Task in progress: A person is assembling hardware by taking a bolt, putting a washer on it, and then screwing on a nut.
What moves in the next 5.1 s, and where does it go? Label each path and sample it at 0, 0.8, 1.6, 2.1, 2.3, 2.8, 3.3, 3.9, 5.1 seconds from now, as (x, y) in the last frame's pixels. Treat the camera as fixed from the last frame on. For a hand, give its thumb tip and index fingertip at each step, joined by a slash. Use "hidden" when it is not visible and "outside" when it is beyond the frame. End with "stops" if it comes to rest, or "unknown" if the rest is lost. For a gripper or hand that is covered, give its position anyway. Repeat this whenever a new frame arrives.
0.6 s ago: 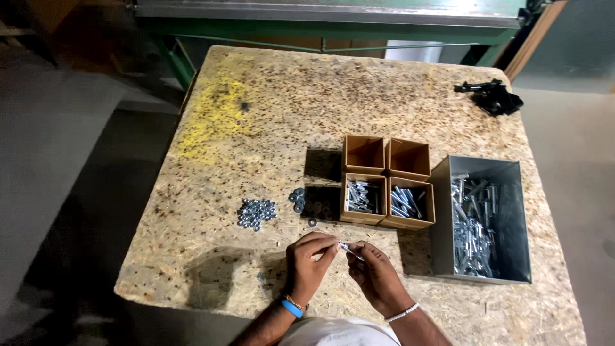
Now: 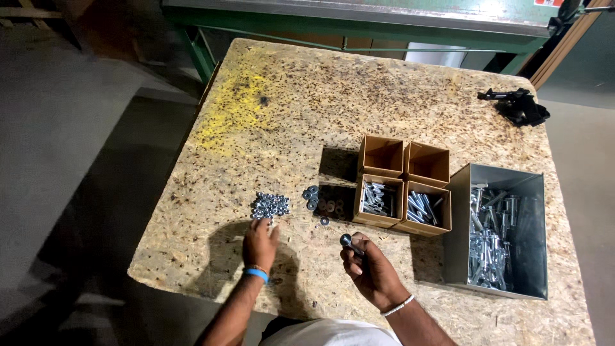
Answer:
silver bolt: (355, 248) (356, 250) (364, 251) (363, 251) (361, 251) (360, 253) (428, 228) hidden hidden
flat metal washer: (346, 240) (347, 249) (348, 249) (347, 249) (347, 248) (344, 251) (424, 220) hidden hidden
small silver hex nut: hidden (343, 248) (344, 249) (344, 248) (344, 248) (341, 250) (422, 217) hidden hidden
left hand: (278, 227)/(273, 219) (342, 255)/(342, 244) (343, 251)/(342, 241) (343, 249)/(341, 245) (336, 244)/(336, 237) (337, 254)/(341, 243) (349, 243)/(353, 228) (340, 239)/(343, 229) (375, 194)/(373, 190)
right hand: (353, 243)/(358, 245) (356, 250)/(355, 253) (357, 249)/(355, 253) (355, 250)/(355, 254) (355, 250)/(355, 254) (349, 255)/(351, 254) (427, 239)/(432, 228) (442, 227)/(447, 216) (419, 209)/(419, 202)

